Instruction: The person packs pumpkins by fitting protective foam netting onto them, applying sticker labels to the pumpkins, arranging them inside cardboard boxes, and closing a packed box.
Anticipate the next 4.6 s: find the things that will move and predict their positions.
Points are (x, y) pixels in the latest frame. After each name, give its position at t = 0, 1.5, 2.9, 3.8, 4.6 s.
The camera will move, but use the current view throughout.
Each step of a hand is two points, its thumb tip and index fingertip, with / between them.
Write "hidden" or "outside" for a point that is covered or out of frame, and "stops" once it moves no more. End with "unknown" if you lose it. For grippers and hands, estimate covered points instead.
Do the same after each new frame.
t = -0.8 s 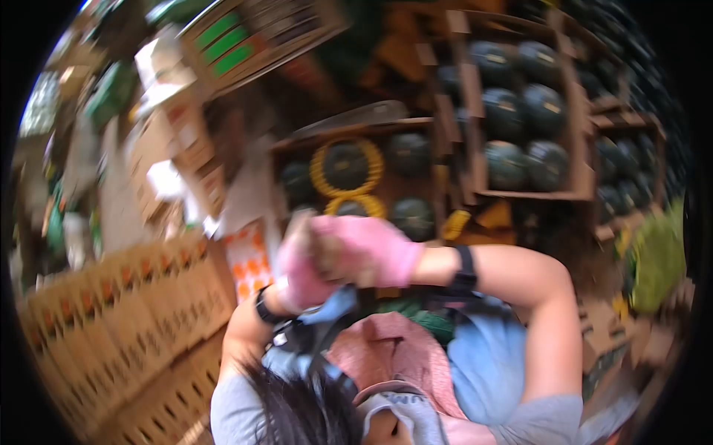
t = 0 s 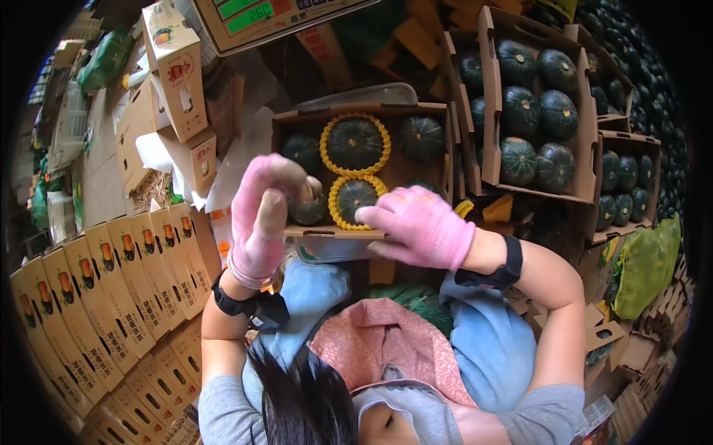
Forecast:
left hand: (303, 195)/(317, 195) (398, 292)/(385, 238) (393, 299)/(376, 255) (379, 283)/(376, 266) (376, 289)/(375, 269)
right hand: (378, 245)/(364, 216) (382, 285)/(368, 276) (373, 295)/(352, 281) (388, 296)/(384, 279) (387, 304)/(391, 281)

